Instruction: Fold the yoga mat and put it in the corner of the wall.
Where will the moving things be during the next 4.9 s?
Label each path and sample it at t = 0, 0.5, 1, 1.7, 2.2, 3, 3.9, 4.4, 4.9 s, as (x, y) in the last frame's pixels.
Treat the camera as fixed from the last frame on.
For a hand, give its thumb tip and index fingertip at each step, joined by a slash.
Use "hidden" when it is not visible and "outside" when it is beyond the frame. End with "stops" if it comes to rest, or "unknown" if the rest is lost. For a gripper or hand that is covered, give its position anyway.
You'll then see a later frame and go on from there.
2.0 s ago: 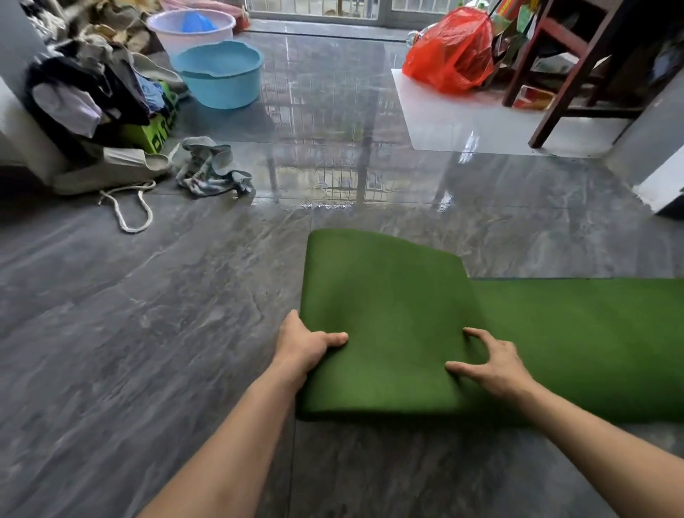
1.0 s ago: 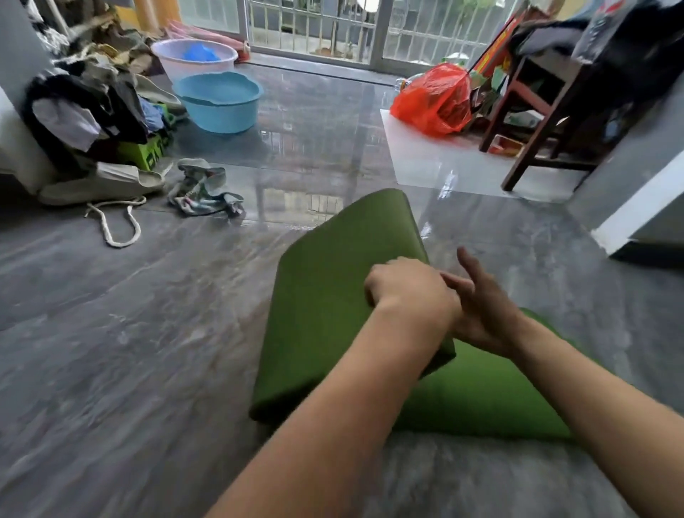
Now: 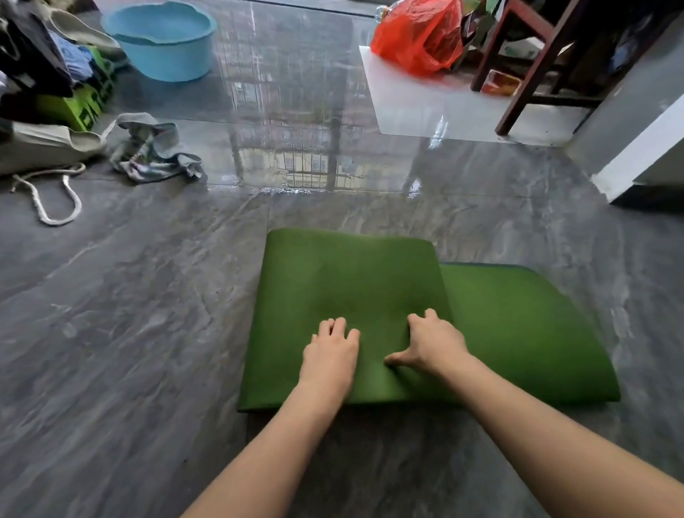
green yoga mat: (401, 318) (408, 321) (411, 322) (335, 324) (365, 338) (460, 330) (457, 333) outside hidden
left hand: (341, 360)/(351, 331) (297, 327)/(246, 323) (290, 334)/(260, 334) (213, 309)/(173, 301) (298, 250)/(277, 242) (374, 329)/(340, 340) (385, 339)/(367, 334) outside/(659, 19) unknown
right hand: (382, 362)/(413, 332) (384, 359)/(416, 319) (396, 355)/(420, 321) (276, 339)/(284, 312) (355, 206)/(343, 233) (540, 331)/(543, 340) (536, 358)/(541, 354) outside unknown

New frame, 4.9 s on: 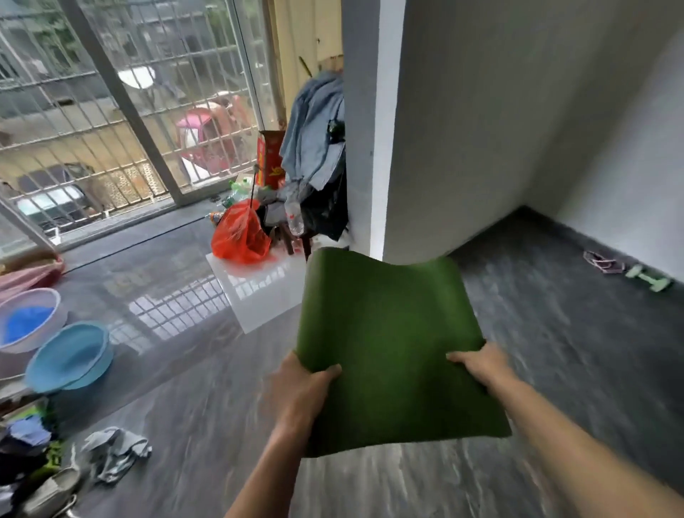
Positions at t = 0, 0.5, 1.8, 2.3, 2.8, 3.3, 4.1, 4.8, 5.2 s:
green yoga mat: (390, 352) (499, 288) (599, 187) (598, 170) (574, 196) (550, 218) (538, 225) stops
left hand: (338, 361)/(311, 354) (451, 271)/(425, 257) (575, 158)/(549, 159) (578, 145)/(561, 150) (562, 174)/(546, 183) (535, 204)/(530, 205) (518, 227)/(528, 223) (521, 226)/(527, 224) (540, 189)/(546, 189)
right hand: (443, 352)/(464, 351) (553, 314)/(571, 322) (641, 189)/(655, 203) (629, 170)/(636, 184) (593, 200)/(596, 210) (568, 218)/(565, 228) (533, 242)/(537, 233) (551, 239)/(547, 232) (571, 203)/(567, 197)

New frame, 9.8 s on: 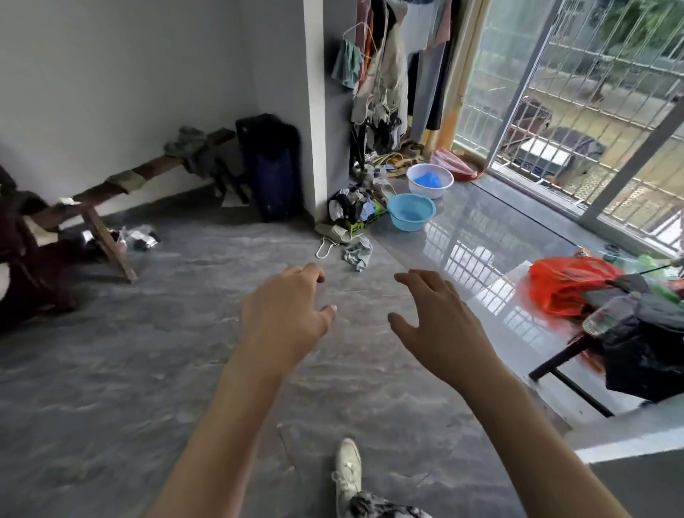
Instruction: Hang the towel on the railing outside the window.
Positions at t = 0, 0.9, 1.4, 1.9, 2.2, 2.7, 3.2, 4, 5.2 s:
small cartoon-print towel: (358, 253) (358, 253) (358, 253) (358, 253) (358, 253) (358, 253) (358, 253) (358, 253) (369, 222)
left hand: (338, 297)/(326, 269) (258, 137)/(255, 131) (236, 99)/(238, 95) (282, 90)/(286, 89) (314, 86)/(319, 85) (348, 106)/(352, 107) (373, 150)/(382, 150) (361, 240)/(365, 241) (370, 201)/(369, 205)
right hand: (388, 311)/(395, 270) (289, 147)/(292, 135) (256, 113)/(265, 104) (301, 105)/(313, 100) (332, 100)/(344, 96) (361, 109)/(373, 110) (377, 158)/(386, 159) (364, 251)/(367, 252) (372, 226)/(373, 226)

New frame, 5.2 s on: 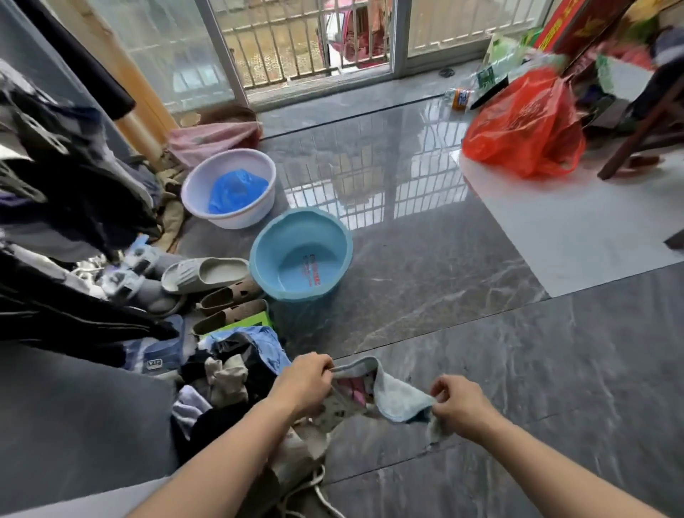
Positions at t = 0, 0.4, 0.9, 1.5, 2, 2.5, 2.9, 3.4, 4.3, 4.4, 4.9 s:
small cartoon-print towel: (376, 395) (438, 205) hidden hidden hidden outside outside outside outside outside outside
left hand: (326, 369)/(333, 374) (263, 23)/(275, 136) unknown
right hand: (436, 409)/(432, 403) outside unknown

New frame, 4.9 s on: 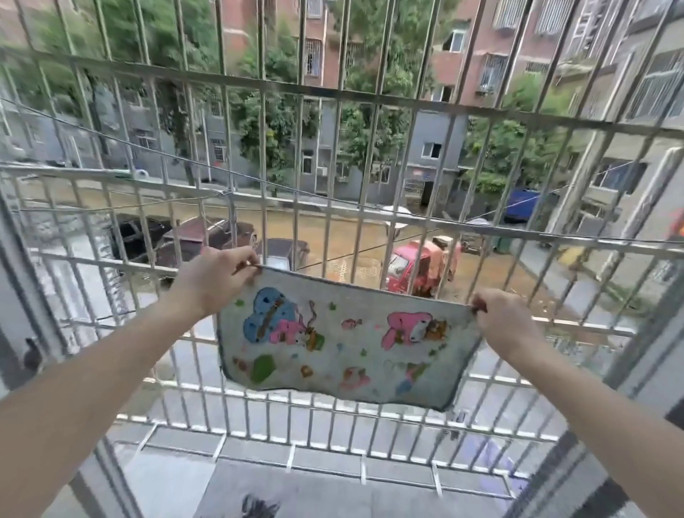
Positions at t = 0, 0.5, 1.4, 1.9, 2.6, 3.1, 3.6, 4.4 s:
small cartoon-print towel: (347, 339) (358, 288) (375, 214) (371, 197) (364, 230) (364, 238) (359, 238) (347, 208)
left hand: (253, 267)/(258, 266) (283, 231)/(278, 233) (302, 148)/(306, 147) (313, 148)/(314, 141) (298, 191)/(303, 187) (323, 217)/(320, 215) (293, 208)/(295, 207) (301, 222)/(302, 212)
right hand: (486, 312)/(474, 313) (465, 266)/(461, 265) (464, 193)/(459, 188) (431, 185)/(438, 171) (413, 218)/(418, 207) (402, 234)/(399, 233) (420, 241)/(412, 236) (338, 233)/(339, 219)

